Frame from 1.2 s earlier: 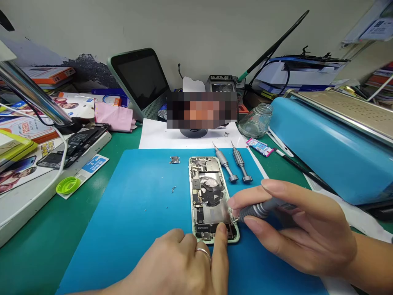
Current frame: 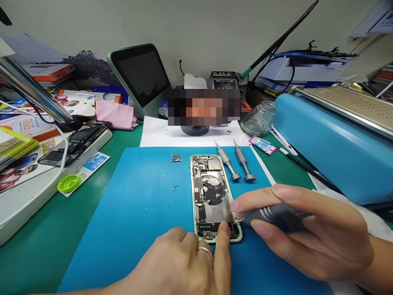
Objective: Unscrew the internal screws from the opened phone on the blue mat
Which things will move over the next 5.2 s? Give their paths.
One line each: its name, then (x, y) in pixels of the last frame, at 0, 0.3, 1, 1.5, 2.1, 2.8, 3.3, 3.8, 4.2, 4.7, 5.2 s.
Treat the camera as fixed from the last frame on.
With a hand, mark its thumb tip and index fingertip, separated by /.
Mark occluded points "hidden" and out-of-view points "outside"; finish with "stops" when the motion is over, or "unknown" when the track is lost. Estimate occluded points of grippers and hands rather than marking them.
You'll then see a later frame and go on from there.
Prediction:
light gray precision screwdriver: (269, 213) (270, 212) (270, 226) (265, 211) (265, 205) (260, 202) (262, 201) (275, 194) (270, 190) (273, 186) (270, 185)
left hand: (215, 261)/(213, 230) (206, 254)/(211, 230) (205, 252)/(214, 234) (205, 254)/(217, 228) (206, 254)/(209, 236) (213, 258)/(211, 235) (210, 253)/(218, 232) (208, 243)/(222, 227) (242, 246)/(230, 213) (230, 232)/(229, 220) (232, 237)/(230, 232)
right hand: (256, 217)/(276, 183) (254, 214)/(265, 181) (263, 219)/(239, 203) (263, 215)/(242, 204) (258, 207)/(251, 208) (252, 204)/(248, 206) (253, 201)/(251, 204) (256, 192)/(254, 177) (251, 190)/(246, 170) (252, 184)/(246, 168) (252, 183)/(244, 168)

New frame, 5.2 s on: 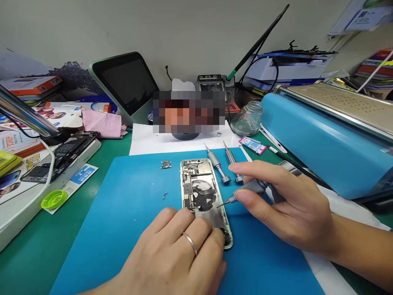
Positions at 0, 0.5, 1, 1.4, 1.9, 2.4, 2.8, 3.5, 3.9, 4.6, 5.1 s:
light gray precision screwdriver: (253, 188) (254, 186) (254, 184) (246, 170) (280, 150) (272, 179) (257, 190) (257, 167) (233, 154) (225, 155) (221, 155)
small black phone speaker module: (223, 234) (224, 235) (220, 237) (231, 239) (252, 200) (240, 198) stops
left hand: (220, 244)/(219, 237) (219, 245)/(221, 241) (207, 230)/(221, 234) (224, 226)/(239, 231) (245, 187)/(242, 199) (243, 190)/(234, 186) (243, 192)/(234, 187) (244, 187)/(217, 183) (215, 162)/(207, 166) (212, 169)/(200, 164) (211, 173)/(205, 160)
right hand: (237, 186)/(226, 171) (237, 186)/(227, 171) (238, 183)/(227, 171) (239, 164)/(226, 149) (256, 146)/(260, 129) (246, 181)/(242, 189) unknown

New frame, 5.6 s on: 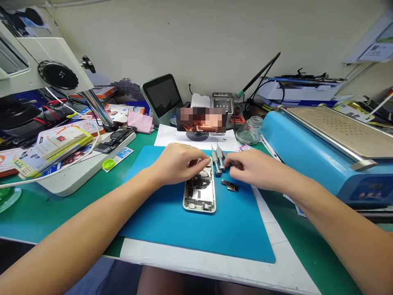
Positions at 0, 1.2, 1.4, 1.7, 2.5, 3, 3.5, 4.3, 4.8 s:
dark gray precision screwdriver: (227, 165) (221, 149) (216, 149) (215, 151) (191, 176) (190, 176) (187, 178) (184, 180) (179, 179)
left hand: (210, 164)/(205, 158) (218, 162)/(218, 166) (220, 163)/(216, 161) (215, 174)/(200, 172) (192, 194)/(171, 195) (193, 197)/(172, 195) (192, 198)/(172, 193) stops
right hand: (230, 168)/(229, 171) (214, 162)/(237, 124) (212, 163)/(232, 126) (211, 163)/(221, 131) (200, 188)/(203, 161) (200, 188)/(201, 162) (199, 189)/(195, 164) (198, 191)/(192, 165) (192, 193)/(188, 167)

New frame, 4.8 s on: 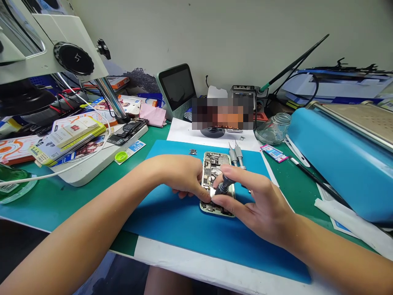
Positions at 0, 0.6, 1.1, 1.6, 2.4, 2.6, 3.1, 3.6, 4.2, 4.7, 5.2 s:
dark gray precision screwdriver: (223, 185) (225, 187) (224, 186) (223, 188) (227, 182) (224, 187) (226, 185) (223, 188) (223, 186) (225, 180) (231, 175)
right hand: (216, 197)/(220, 169) (218, 196)/(220, 178) (222, 192)/(222, 173) (220, 194)/(222, 174) (223, 192)/(223, 171) (219, 194)/(222, 172) (222, 191)/(221, 177) (224, 193)/(220, 174) (222, 194)/(221, 169) (220, 188)/(223, 161) (224, 181)/(232, 156)

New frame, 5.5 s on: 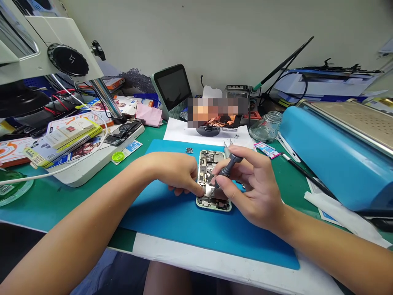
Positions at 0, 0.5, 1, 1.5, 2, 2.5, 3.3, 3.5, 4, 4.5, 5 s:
dark gray precision screwdriver: (225, 170) (220, 176) (221, 174) (225, 170) (211, 168) (204, 173) (200, 178) (200, 178) (202, 174) stops
left hand: (206, 197)/(186, 194) (209, 203)/(186, 195) (209, 203)/(187, 194) (207, 204)/(185, 193) (197, 203)/(181, 192) (195, 201)/(183, 193) (197, 201)/(189, 194) stops
right hand: (219, 179)/(226, 153) (214, 188)/(219, 162) (214, 185)/(220, 159) (220, 178)/(226, 154) (204, 178)/(209, 153) (203, 180)/(201, 157) (202, 188)/(196, 161) (198, 187)/(195, 164) (199, 183)/(194, 162) (203, 177)/(196, 153) (200, 181)/(195, 155)

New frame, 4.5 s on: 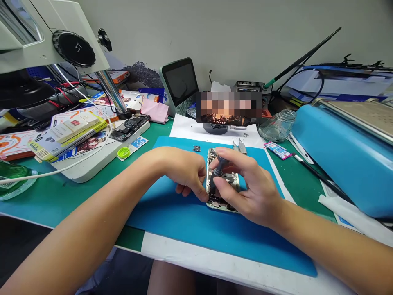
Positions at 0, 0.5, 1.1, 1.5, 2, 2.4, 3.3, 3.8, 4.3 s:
left hand: (208, 204)/(193, 192) (209, 203)/(193, 194) (209, 204)/(197, 193) (207, 201)/(196, 194) (206, 203)/(198, 196) (209, 204)/(197, 195) (207, 203)/(193, 193) (215, 208)/(193, 194) (214, 207)/(195, 193)
right hand: (216, 177)/(213, 152) (213, 181)/(212, 154) (211, 188)/(213, 165) (215, 187)/(216, 166) (215, 187)/(213, 163) (215, 184)/(214, 157) (221, 177)/(224, 151) (221, 180)/(225, 152) (220, 176)/(221, 150)

